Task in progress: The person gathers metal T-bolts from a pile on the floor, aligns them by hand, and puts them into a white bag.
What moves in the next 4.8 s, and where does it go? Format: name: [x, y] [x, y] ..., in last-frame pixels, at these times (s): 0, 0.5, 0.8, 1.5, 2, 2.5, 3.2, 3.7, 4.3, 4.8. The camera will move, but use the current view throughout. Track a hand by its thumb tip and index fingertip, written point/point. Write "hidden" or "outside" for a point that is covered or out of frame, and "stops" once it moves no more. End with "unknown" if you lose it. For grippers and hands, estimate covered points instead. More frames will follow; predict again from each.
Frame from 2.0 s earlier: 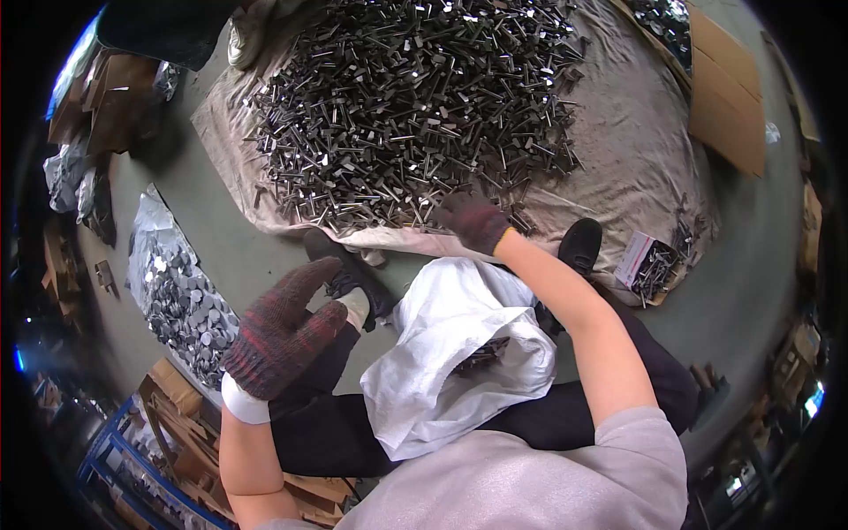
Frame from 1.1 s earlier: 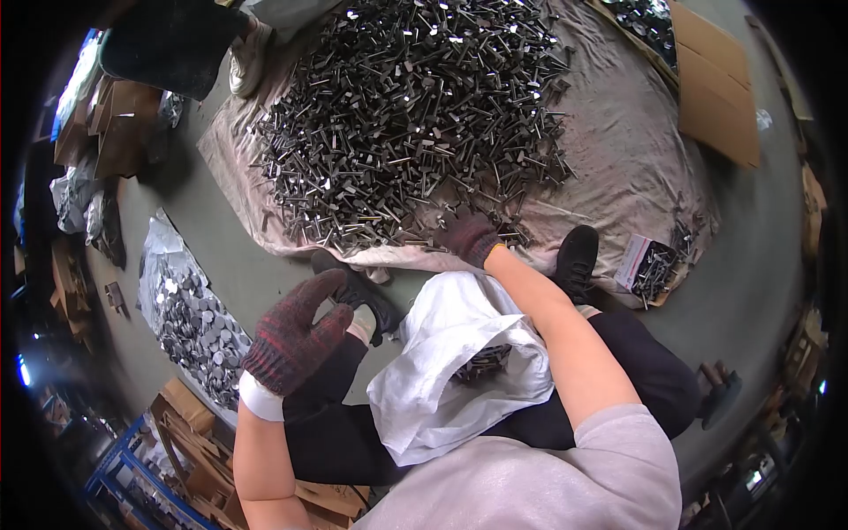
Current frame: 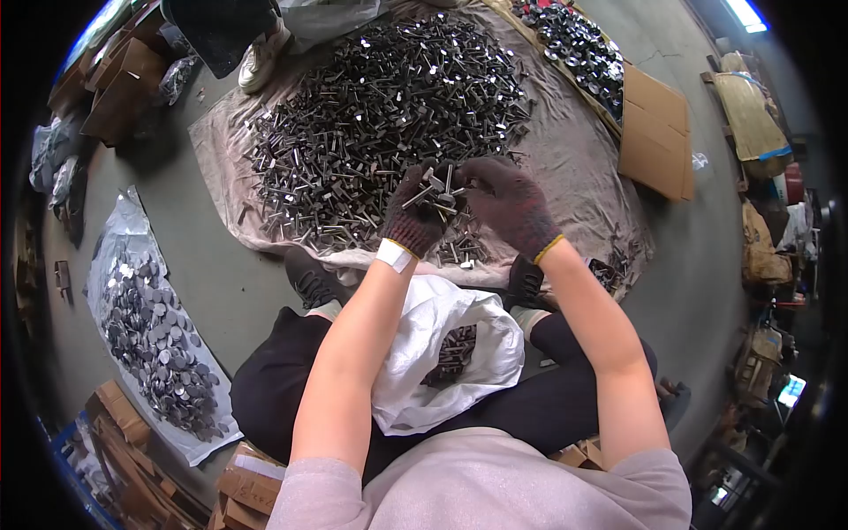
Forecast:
handful of metal T-bolts: [439, 192] [473, 199] [471, 214] [464, 230] [462, 251] [459, 262] [495, 311] [482, 294] [474, 289] [469, 284]
left hand: [411, 169]/[433, 162] [407, 163]/[467, 149] [419, 169]/[485, 157] [436, 195]/[468, 176] [398, 207]/[480, 183] [396, 223]/[476, 198] [443, 252]/[536, 248] [414, 254]/[507, 242] [426, 252]/[502, 236] [420, 252]/[487, 229]
right hand: [473, 192]/[467, 170] [495, 230]/[497, 195] [487, 227]/[487, 200] [466, 277]/[468, 262] [468, 298]/[475, 274] [509, 278]/[508, 270] [550, 240]/[538, 238] [530, 277]/[533, 258] [540, 265]/[537, 248] [532, 244]/[553, 209]

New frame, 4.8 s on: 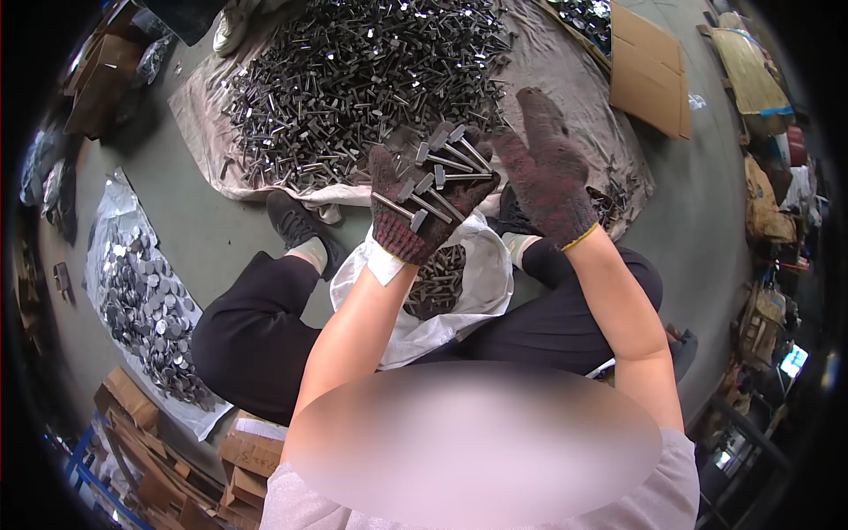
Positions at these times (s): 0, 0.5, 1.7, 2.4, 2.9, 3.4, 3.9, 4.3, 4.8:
handful of metal T-bolts: [435, 179] [412, 147] [467, 167] [522, 187] hidden hidden hidden hidden hidden
left hand: [375, 144]/[450, 122] [429, 101]/[369, 91] [428, 215]/[408, 191] [456, 243]/[426, 177] [390, 248]/[398, 194] [354, 189]/[348, 125] [350, 178]/[345, 124] [357, 185]/[361, 131] [368, 182]/[372, 127]
right hand: [500, 130]/[522, 97] [428, 108]/[383, 104] [527, 148]/[463, 120] [575, 163]/[523, 134] [459, 260]/[448, 252] [550, 213]/[546, 185] [540, 170]/[530, 140] [530, 172]/[517, 148] [518, 177]/[512, 163]

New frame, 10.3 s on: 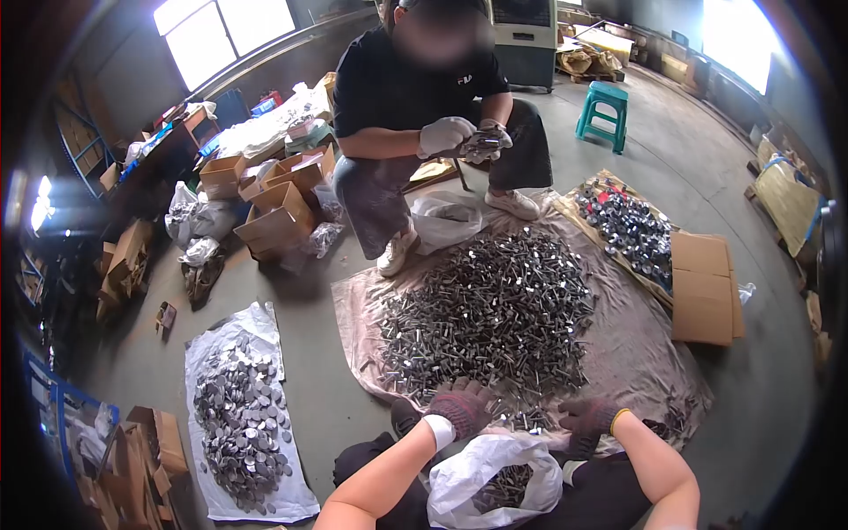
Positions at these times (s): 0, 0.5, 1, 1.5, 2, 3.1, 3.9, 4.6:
left hand: [489, 417]/[490, 389] [487, 414]/[489, 391] [487, 411]/[489, 390] [469, 414]/[469, 391] [461, 409]/[461, 386] [469, 414]/[466, 390] [478, 413]/[474, 390] [485, 414]/[480, 391]
right hand: [562, 425]/[561, 409] [561, 425]/[561, 408] [561, 422]/[560, 407] [580, 426]/[579, 417] [536, 418]/[541, 405] [517, 428]/[531, 415] [528, 424]/[531, 420] [530, 425]/[531, 418]

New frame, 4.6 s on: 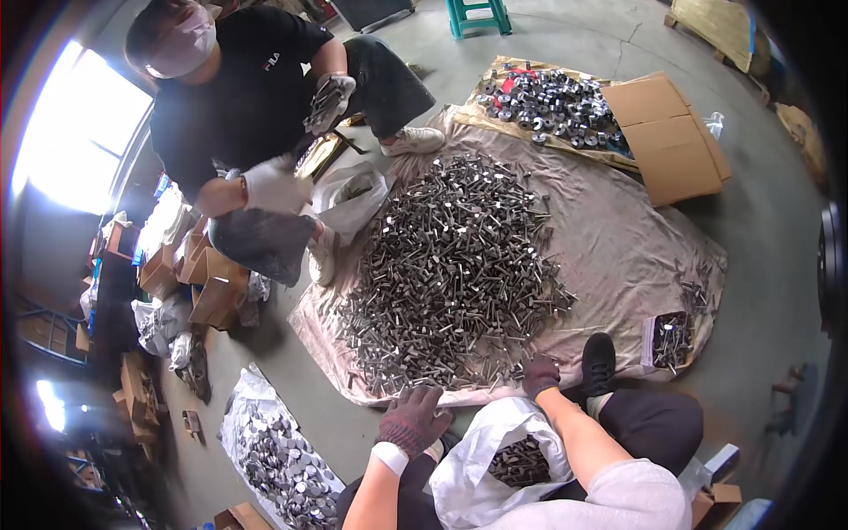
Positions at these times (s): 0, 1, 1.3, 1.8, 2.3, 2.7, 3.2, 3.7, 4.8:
handful of metal T-bolts: hidden [518, 353] [518, 333] [489, 307] [461, 341] [465, 339] [457, 350] [446, 344] [475, 350]
left hand: [449, 417]/[437, 390] [450, 417]/[440, 387] [450, 413]/[439, 382] [460, 341]/[465, 330] [453, 311]/[470, 303] [452, 307]/[463, 314] [442, 320]/[451, 308] [404, 319]/[425, 310] [454, 336]/[471, 313]
right hand: [530, 375]/[530, 365] [519, 358]/[517, 350] [514, 316]/[513, 321] [483, 297]/[481, 296] [479, 330]/[479, 317] [522, 379]/[526, 359] [530, 369]/[531, 346] [527, 366]/[532, 346] [520, 369]/[527, 345]

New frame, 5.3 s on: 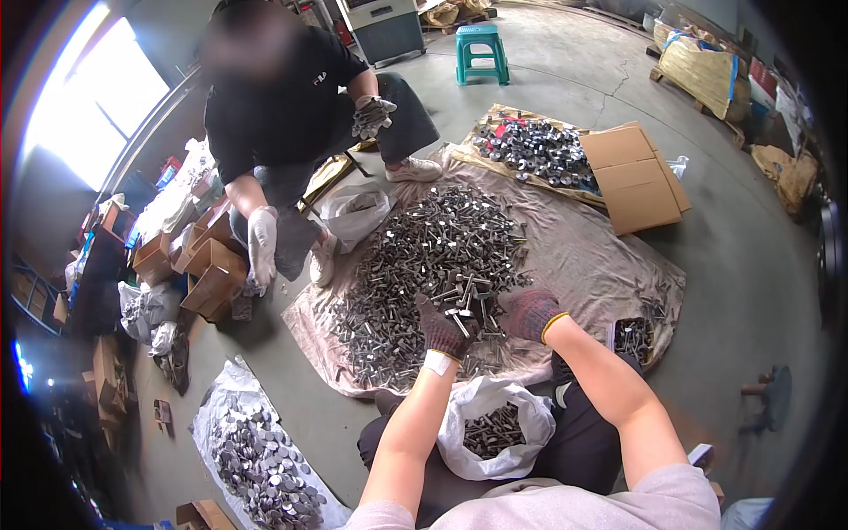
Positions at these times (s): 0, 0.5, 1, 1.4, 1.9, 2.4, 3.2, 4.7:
left hand: [418, 289]/[454, 271] [427, 286]/[449, 266] [417, 287]/[452, 265] [408, 288]/[447, 265] [409, 289]/[451, 266] [426, 290]/[473, 271] [410, 293]/[452, 271] [414, 289]/[464, 265]
right hand: [503, 320]/[508, 308] [509, 305]/[514, 293] [480, 322]/[496, 312] [479, 313]/[493, 312] [480, 301]/[491, 304] [501, 296]/[489, 281] [477, 315]/[476, 297] [491, 292]/[504, 289]

